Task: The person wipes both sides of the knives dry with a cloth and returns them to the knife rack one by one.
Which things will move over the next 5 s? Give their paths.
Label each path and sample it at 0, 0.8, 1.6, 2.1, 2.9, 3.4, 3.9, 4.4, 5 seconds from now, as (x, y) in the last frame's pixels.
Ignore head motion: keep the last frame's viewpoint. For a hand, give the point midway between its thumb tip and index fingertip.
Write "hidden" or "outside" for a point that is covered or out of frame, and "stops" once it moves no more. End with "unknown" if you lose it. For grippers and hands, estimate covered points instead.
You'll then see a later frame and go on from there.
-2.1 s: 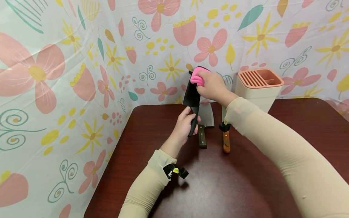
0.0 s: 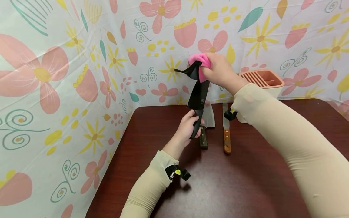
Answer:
black kitchen knife: (198, 102) (197, 104) (199, 104) (196, 104) (194, 107) (195, 111) (193, 104) (185, 99) (184, 92)
pink cloth with black trim: (198, 67) (200, 77) (205, 78) (208, 79) (198, 90) (194, 99) (197, 95) (195, 104) (192, 107)
left hand: (205, 113) (206, 114) (209, 117) (206, 115) (204, 116) (203, 116) (200, 110) (197, 109) (194, 106)
right hand: (211, 66) (201, 85) (210, 89) (210, 88) (203, 101) (202, 108) (205, 100) (199, 109) (195, 116)

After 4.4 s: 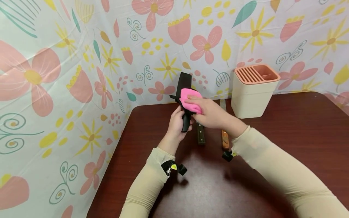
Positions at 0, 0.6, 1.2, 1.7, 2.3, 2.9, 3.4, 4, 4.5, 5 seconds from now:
black kitchen knife: (181, 97) (180, 90) (180, 97) (180, 102) (180, 102) (184, 102) (186, 102) (183, 100) (176, 100) (175, 100)
pink cloth with black trim: (191, 101) (188, 104) (189, 113) (189, 120) (190, 127) (214, 106) (198, 111) (193, 118) (188, 123) (187, 128)
left hand: (193, 107) (190, 103) (190, 106) (187, 106) (189, 109) (193, 110) (195, 108) (192, 108) (186, 106) (183, 105)
right hand: (195, 107) (191, 113) (192, 122) (192, 127) (196, 133) (219, 105) (202, 118) (195, 127) (193, 129) (192, 132)

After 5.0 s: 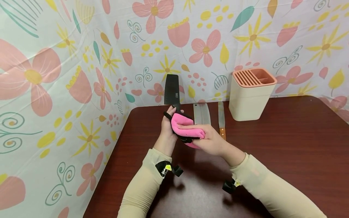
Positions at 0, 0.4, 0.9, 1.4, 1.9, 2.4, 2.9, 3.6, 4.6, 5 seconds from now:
black kitchen knife: (173, 102) (172, 103) (171, 103) (169, 103) (169, 103) (170, 103) (171, 103) (175, 103) (188, 104) (192, 103)
pink cloth with black trim: (186, 130) (186, 130) (186, 132) (191, 131) (200, 127) (237, 122) (261, 129) (292, 141) (295, 150) (295, 150)
left hand: (182, 106) (181, 109) (181, 109) (179, 108) (180, 108) (181, 106) (183, 108) (187, 109) (195, 112) (194, 113)
right hand: (191, 134) (191, 135) (192, 135) (199, 131) (211, 124) (244, 120) (267, 128) (291, 150) (279, 99) (265, 89)

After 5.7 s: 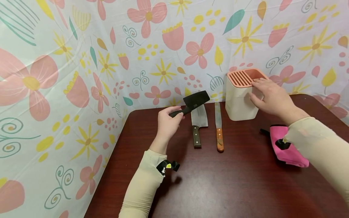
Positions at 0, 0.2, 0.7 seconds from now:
black kitchen knife: (191, 105) (191, 105) (191, 87)
left hand: (187, 110) (188, 107) (190, 81)

